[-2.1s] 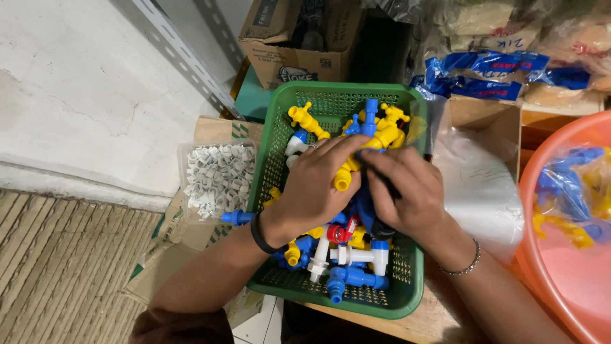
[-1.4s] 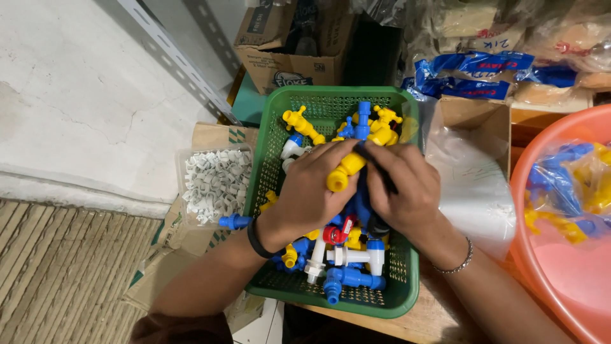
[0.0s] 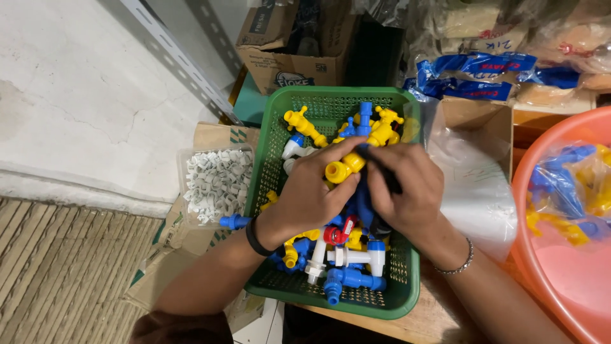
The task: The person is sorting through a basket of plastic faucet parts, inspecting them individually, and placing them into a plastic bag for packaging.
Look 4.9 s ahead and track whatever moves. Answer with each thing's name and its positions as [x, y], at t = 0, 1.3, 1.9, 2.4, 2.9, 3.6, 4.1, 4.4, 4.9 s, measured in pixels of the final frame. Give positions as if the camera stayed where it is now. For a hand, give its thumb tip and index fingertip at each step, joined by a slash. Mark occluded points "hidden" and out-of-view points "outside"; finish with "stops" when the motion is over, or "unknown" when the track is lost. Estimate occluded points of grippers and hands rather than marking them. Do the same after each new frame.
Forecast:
yellow plastic faucet: [351, 162] [353, 154] [344, 151] [338, 143] [342, 146] [352, 155] [331, 139] [350, 157] [341, 169]
blue and black cloth: [370, 193] [385, 176] [371, 184] [368, 191] [369, 192] [377, 184] [384, 177] [374, 190] [370, 173]
left hand: [352, 172]/[367, 135] [356, 172]/[359, 137] [356, 166]/[351, 137] [346, 162]/[349, 146] [356, 163]/[357, 142] [358, 163]/[357, 161] [334, 140]/[340, 136] [356, 162]/[359, 156] [358, 174]/[354, 163]
right hand: [372, 160]/[367, 147] [401, 144]/[401, 132] [369, 157]/[367, 148] [365, 167]/[357, 153] [369, 164]/[362, 155] [382, 153]/[380, 138] [412, 140]/[410, 128] [380, 152]/[377, 151] [363, 167]/[362, 152]

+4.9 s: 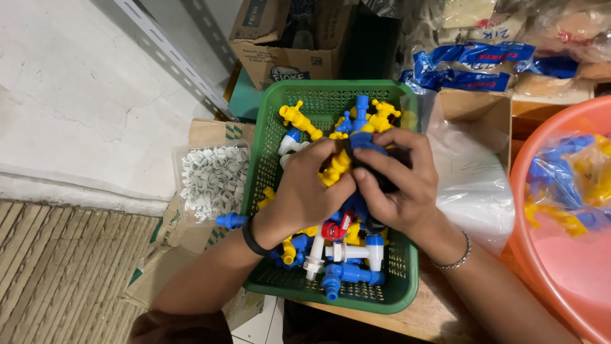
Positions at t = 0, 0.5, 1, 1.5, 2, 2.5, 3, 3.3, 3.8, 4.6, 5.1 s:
yellow plastic faucet: [337, 166] [340, 159] [341, 167] [341, 167] [345, 162] [344, 160] [348, 165] [347, 164] [345, 177] [358, 172] [355, 171]
blue and black cloth: [366, 170] [362, 189] [365, 188] [365, 191] [371, 182] [367, 185] [374, 182] [374, 181] [376, 180] [382, 172] [378, 179]
left hand: [354, 171]/[350, 160] [346, 175]/[345, 152] [345, 179]/[340, 154] [347, 180]/[340, 153] [349, 174]/[347, 152] [347, 170]/[348, 159] [348, 176]/[350, 162] [348, 172]/[351, 160] [347, 166]/[358, 166] [370, 201]/[358, 150] [350, 174]/[365, 165]
right hand: [358, 164]/[358, 149] [359, 161]/[351, 147] [363, 160]/[354, 146] [366, 164]/[358, 151] [375, 154]/[376, 140] [367, 164]/[365, 151] [386, 148]/[380, 132] [385, 153]/[383, 139] [380, 158]/[385, 143] [392, 142]/[392, 127] [379, 151]/[378, 142]

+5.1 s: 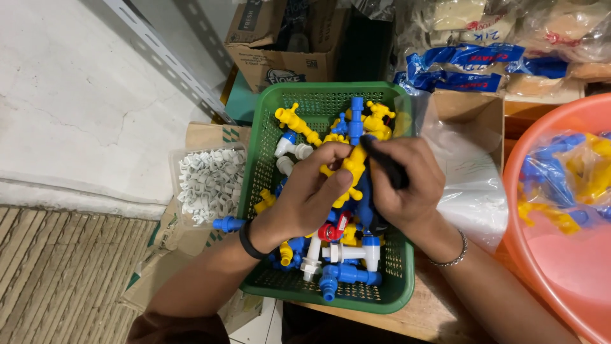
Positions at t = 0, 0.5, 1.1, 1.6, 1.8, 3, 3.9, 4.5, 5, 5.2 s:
yellow plastic faucet: [350, 172] [339, 172] [335, 164] [335, 161] [334, 161] [339, 159] [345, 165] [339, 166] [336, 162] [342, 159]
blue and black cloth: [373, 180] [362, 189] [359, 190] [359, 190] [358, 190] [360, 189] [365, 186] [360, 191] [358, 192] [366, 186]
left hand: [345, 175]/[361, 166] [326, 155]/[353, 155] [320, 145]/[335, 160] [314, 144]/[330, 159] [312, 144]/[329, 160] [322, 153]/[338, 158] [331, 153]/[347, 160] [322, 153]/[338, 163] [316, 149]/[333, 156] [350, 169]/[343, 154]
right hand: [374, 152]/[372, 143] [352, 172]/[350, 163] [346, 171]/[341, 159] [344, 174]/[342, 159] [346, 174]/[348, 152] [349, 169]/[351, 162] [355, 160]/[357, 150] [349, 166]/[345, 159] [344, 172]/[343, 165] [361, 152]/[357, 143]

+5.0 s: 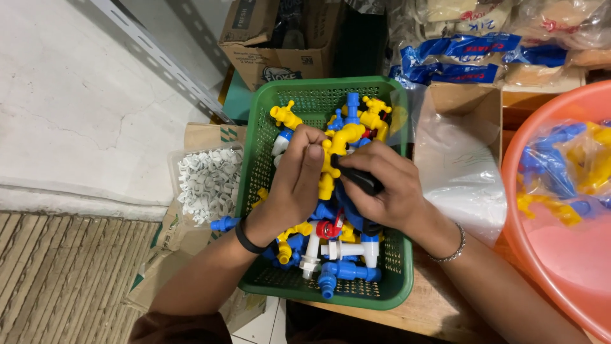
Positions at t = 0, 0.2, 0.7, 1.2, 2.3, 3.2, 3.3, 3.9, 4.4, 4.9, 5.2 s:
yellow plastic faucet: [330, 159] [336, 156] [339, 149] [337, 154] [340, 140] [339, 142] [336, 144] [338, 140] [337, 145] [330, 147] [330, 159]
left hand: [309, 146]/[328, 153] [344, 166]/[337, 150] [346, 164]/[337, 136] [341, 164]/[342, 137] [329, 150]/[340, 123] [328, 151]/[335, 126] [330, 152]/[339, 128] [323, 148]/[332, 125] [333, 164]/[344, 124] [326, 161]/[325, 114] [340, 161]/[345, 125]
right hand: [339, 168]/[337, 161] [355, 148]/[351, 139] [357, 154]/[358, 144] [359, 152]/[357, 142] [344, 161]/[344, 154] [347, 162]/[348, 150] [361, 147]/[358, 138] [342, 173]/[337, 164] [351, 155]/[341, 145] [338, 182]/[337, 161] [359, 155]/[356, 143]

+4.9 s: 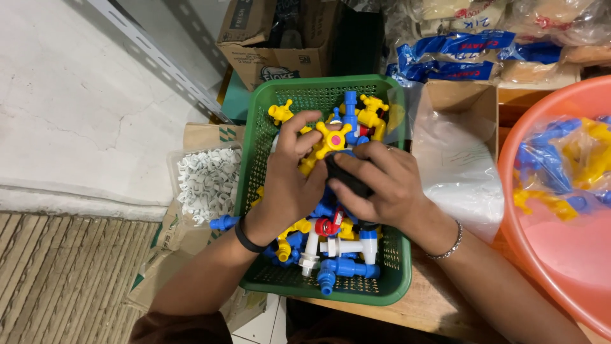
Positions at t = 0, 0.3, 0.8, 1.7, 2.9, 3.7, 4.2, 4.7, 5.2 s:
yellow plastic faucet: [327, 145] [327, 157] [329, 153] [329, 155] [333, 159] [331, 150] [331, 150] [332, 158] [338, 155]
blue and black cloth: [348, 182] [356, 180] [350, 183] [355, 180] [361, 178] [356, 177] [356, 178] [359, 180] [367, 173]
left hand: [323, 159]/[321, 113] [337, 159]/[341, 124] [328, 162]/[342, 127] [331, 158]/[337, 124] [336, 163]/[347, 132] [331, 154]/[335, 132] [334, 156]/[333, 131] [341, 167]/[337, 133] [351, 163]/[340, 136]
right hand: [335, 180]/[334, 159] [356, 153]/[353, 140] [339, 171]/[337, 161] [352, 151]/[352, 141] [359, 146]/[360, 132] [350, 145]/[354, 135] [349, 152]/[350, 139] [356, 150]/[356, 139] [364, 140]/[382, 133]

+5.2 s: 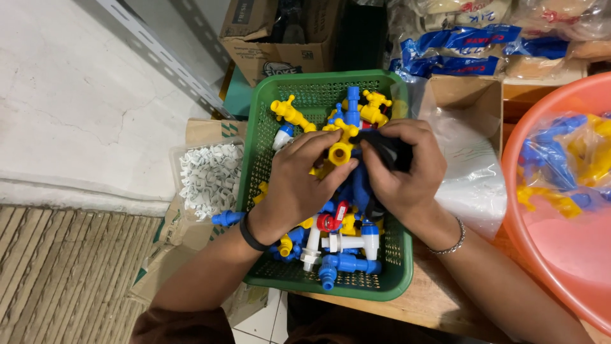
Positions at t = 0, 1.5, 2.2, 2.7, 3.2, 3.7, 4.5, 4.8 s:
yellow plastic faucet: [340, 150] [335, 134] [331, 154] [341, 145] [339, 149] [334, 145] [340, 152] [334, 142]
blue and black cloth: [369, 168] [354, 178] [355, 173] [364, 174] [359, 172] [356, 163] [364, 160] [356, 164]
left hand: [353, 159]/[342, 131] [335, 156]/[341, 142] [342, 154]/[350, 140] [345, 155]/[350, 136] [343, 156]/[353, 138] [331, 152]/[341, 145] [341, 168]/[343, 138] [335, 159]/[341, 134]
right hand: [367, 135]/[385, 129] [354, 154]/[345, 145] [355, 153]/[347, 128] [379, 132]/[374, 118] [357, 149]/[355, 131] [340, 157]/[353, 120] [369, 133]/[376, 115] [343, 156]/[349, 146]

